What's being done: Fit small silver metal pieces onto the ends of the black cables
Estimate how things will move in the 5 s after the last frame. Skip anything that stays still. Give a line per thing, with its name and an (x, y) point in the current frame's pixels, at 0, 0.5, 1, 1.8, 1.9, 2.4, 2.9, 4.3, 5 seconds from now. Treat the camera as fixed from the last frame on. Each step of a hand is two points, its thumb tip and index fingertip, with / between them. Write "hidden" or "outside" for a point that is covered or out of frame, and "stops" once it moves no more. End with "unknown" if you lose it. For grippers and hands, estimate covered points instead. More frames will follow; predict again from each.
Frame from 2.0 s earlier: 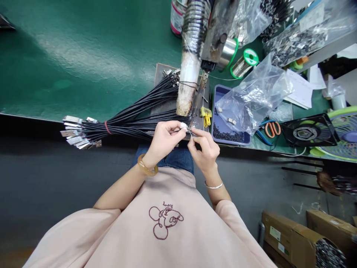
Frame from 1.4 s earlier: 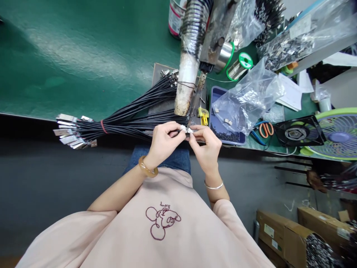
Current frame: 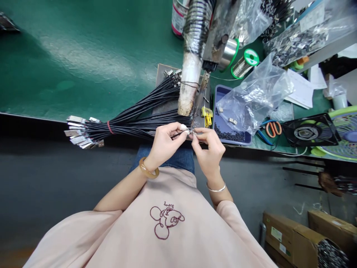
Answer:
small silver metal connector: (191, 132) (189, 131) (191, 131) (191, 141) (192, 139) stops
left hand: (190, 134)/(188, 134) (189, 132)/(188, 132) (188, 133)/(189, 131) (190, 142)/(187, 144) (189, 139)/(186, 140) (189, 138)/(188, 137) (189, 138)/(188, 138) (188, 136)/(191, 137) (189, 136)/(189, 141)
right hand: (195, 136)/(194, 140) (193, 134)/(192, 138) (193, 136)/(191, 140) (191, 139)/(193, 143) (206, 132)/(205, 135) (220, 129)/(220, 130) (217, 130)/(217, 130) (201, 136)/(203, 138) (196, 139)/(194, 140)

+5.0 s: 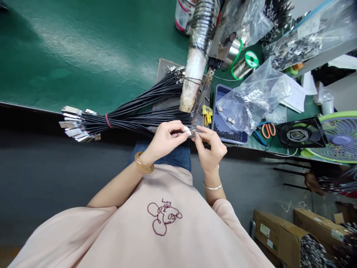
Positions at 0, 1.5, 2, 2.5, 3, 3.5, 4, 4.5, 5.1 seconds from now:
small silver metal connector: (193, 133) (194, 138) (186, 144) stops
small silver metal connector: (230, 119) (230, 119) (230, 119) (233, 121) (199, 133) (193, 133) (191, 137) (194, 130) (194, 125)
thin metal pick: hidden (213, 123) (225, 91) (223, 98) hidden hidden hidden hidden hidden
left hand: (190, 133)/(189, 138) (190, 138)/(189, 141) (186, 139)/(187, 140) (184, 128)/(184, 132) (192, 134)/(190, 138) (192, 136)/(190, 139) (193, 141)/(188, 146) (194, 134)/(190, 135) (190, 128)/(188, 133)
right hand: (197, 136)/(194, 136) (213, 130)/(213, 132) (233, 120)/(236, 123) (232, 121)/(234, 126) (202, 132)/(202, 136) (194, 135)/(193, 135) (194, 134)/(193, 136) (199, 136)/(198, 136) (195, 135)/(194, 137)

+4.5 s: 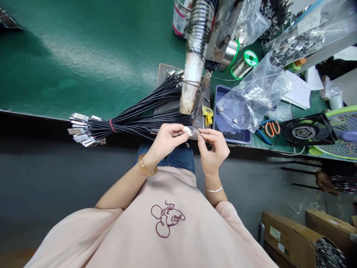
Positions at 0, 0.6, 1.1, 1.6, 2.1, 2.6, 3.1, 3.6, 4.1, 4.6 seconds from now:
small silver metal connector: (195, 132) (195, 127) (195, 124) (194, 127) (195, 128) (194, 128) (194, 128) (194, 131) (193, 129) (193, 127)
left hand: (195, 135)/(191, 137) (191, 130)/(189, 134) (191, 127)/(189, 132) (190, 128)/(188, 134) (191, 130)/(192, 132) (190, 129)/(192, 131) (191, 130)/(192, 132) (192, 132)/(191, 136) (189, 131)/(188, 135) (189, 129)/(190, 133)
right hand: (200, 137)/(199, 137) (196, 136)/(195, 138) (195, 134)/(194, 137) (195, 135)/(193, 140) (197, 133)/(196, 137) (197, 132)/(196, 136) (197, 133)/(196, 138) (196, 133)/(196, 137) (195, 131)/(195, 134) (196, 130)/(195, 133)

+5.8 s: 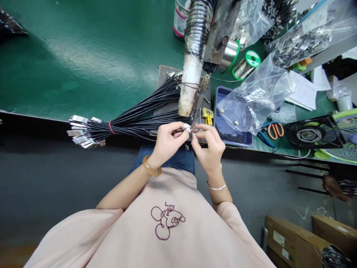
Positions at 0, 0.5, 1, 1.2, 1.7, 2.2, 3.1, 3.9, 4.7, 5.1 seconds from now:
small silver metal connector: (192, 130) (194, 135) (195, 143) (194, 137) (194, 137) (195, 147) (195, 133) (194, 134) (192, 138) (192, 136)
thin metal pick: hidden hidden hidden (211, 123) (212, 120) (218, 91) hidden hidden hidden hidden
left hand: (190, 131)/(190, 134) (191, 135)/(191, 138) (191, 144)/(185, 154) (187, 141)/(186, 146) (187, 145)/(188, 145) (191, 145)/(186, 152) (189, 140)/(189, 140) (189, 141)/(188, 141) (189, 141)/(189, 145) (186, 136)/(185, 140)
right hand: (195, 135)/(194, 139) (196, 140)/(195, 144) (197, 137)/(202, 140) (211, 137)/(210, 141) (213, 135)/(209, 141) (217, 129)/(218, 131) (199, 137)/(200, 138) (199, 137)/(200, 137) (196, 137)/(193, 137) (214, 137)/(215, 131)

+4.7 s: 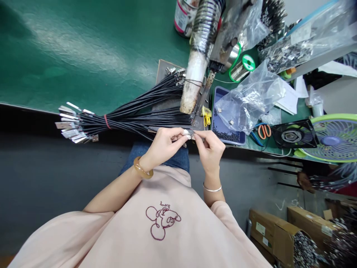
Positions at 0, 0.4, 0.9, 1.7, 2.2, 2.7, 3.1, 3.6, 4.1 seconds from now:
small silver metal connector: (192, 135) (192, 133) (193, 130) (190, 129) (192, 130) (194, 146) (181, 151) stops
small silver metal connector: (231, 122) (231, 122) (231, 122) (231, 122) (231, 122) (231, 122) (231, 122) (235, 121) (194, 134)
thin metal pick: hidden hidden hidden hidden hidden (223, 128) (227, 92) (224, 96) hidden
left hand: (189, 138)/(189, 142) (186, 133)/(185, 137) (187, 132)/(188, 134) (187, 130)/(187, 134) (188, 131)/(187, 135) (190, 144)/(192, 148) (181, 130)/(182, 132) (186, 137)/(189, 136) (190, 135)/(189, 137)
right hand: (196, 134)/(193, 134) (215, 135)/(215, 129) (196, 134)/(195, 137) (194, 130)/(194, 134) (196, 133)/(197, 137) (227, 137)/(225, 138) (236, 125)/(238, 128) (236, 120)/(236, 125) (197, 134)/(196, 136)

